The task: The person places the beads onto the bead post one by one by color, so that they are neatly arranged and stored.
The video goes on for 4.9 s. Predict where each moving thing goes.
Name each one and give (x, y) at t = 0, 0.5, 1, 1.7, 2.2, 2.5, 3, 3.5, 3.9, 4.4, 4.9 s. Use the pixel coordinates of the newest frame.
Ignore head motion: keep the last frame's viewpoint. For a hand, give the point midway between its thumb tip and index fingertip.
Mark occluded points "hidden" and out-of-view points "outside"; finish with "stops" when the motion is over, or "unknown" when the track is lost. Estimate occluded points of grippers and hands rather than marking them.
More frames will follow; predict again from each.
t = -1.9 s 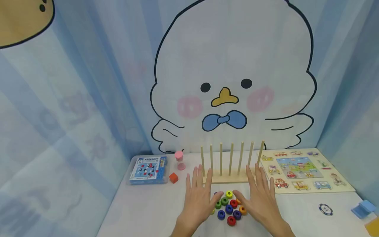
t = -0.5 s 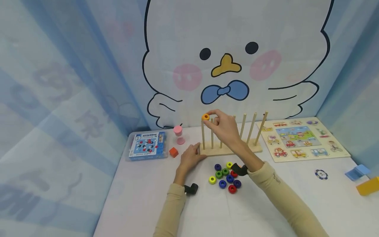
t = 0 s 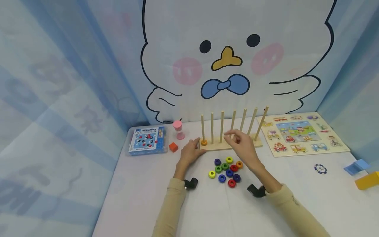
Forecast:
orange bead: (239, 165) (240, 162) (205, 111) (204, 139) stops
red bead: (234, 168) (234, 168) (234, 168) (234, 168) (234, 167) (234, 166) (217, 111) (212, 141) stops
red bead: (232, 183) (232, 183) (232, 183) (232, 183) (232, 183) (232, 183) (232, 183) (232, 183) (231, 182) (224, 148) (212, 112)
right hand: (223, 137) (238, 161) (205, 114) (225, 151) (233, 166) (231, 163) (217, 113) (220, 137) (230, 180) (222, 148) (211, 112)

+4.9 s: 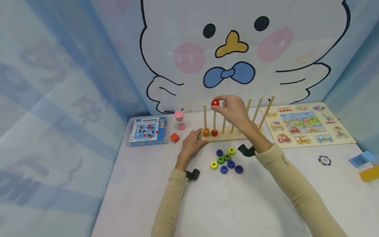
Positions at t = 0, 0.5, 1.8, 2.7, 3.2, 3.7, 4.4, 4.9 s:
red bead: (215, 103) (214, 130) stops
purple bead: (239, 169) (239, 169) (226, 103) (223, 132) stops
purple bead: (220, 153) (220, 153) (220, 153) (219, 152) (228, 106) (223, 129) stops
blue bead: (231, 165) (231, 165) (231, 165) (231, 165) (231, 165) (231, 165) (231, 163) (242, 99)
right hand: (214, 104) (231, 145) (225, 102) (218, 151) (227, 108) (229, 111) (230, 163) (241, 102)

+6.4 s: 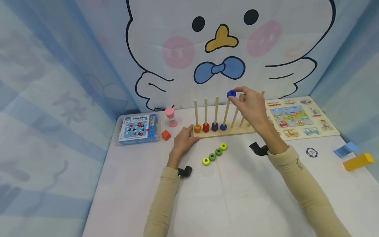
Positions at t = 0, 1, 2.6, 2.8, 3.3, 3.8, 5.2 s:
blue bead: (232, 94) (223, 123) stops
yellow bead: (223, 146) (224, 146) (231, 125) stops
yellow bead: (206, 161) (206, 161) (206, 161) (205, 161) (214, 137) (242, 91) (232, 122)
green bead: (219, 151) (219, 151) (219, 151) (219, 151) (219, 151) (219, 151) (254, 89)
right hand: (233, 94) (222, 146) (227, 111) (207, 153) (215, 136) (241, 92) (252, 90)

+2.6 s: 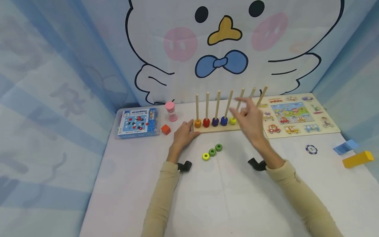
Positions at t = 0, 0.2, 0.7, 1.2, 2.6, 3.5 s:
yellow bead: (205, 157) (205, 156) (215, 133) (245, 87) (234, 118) (234, 118)
green bead: (219, 147) (219, 147) (219, 147) (219, 147) (256, 85) (241, 120)
right hand: (229, 107) (207, 149) (215, 132) (244, 87) (255, 86) (212, 152)

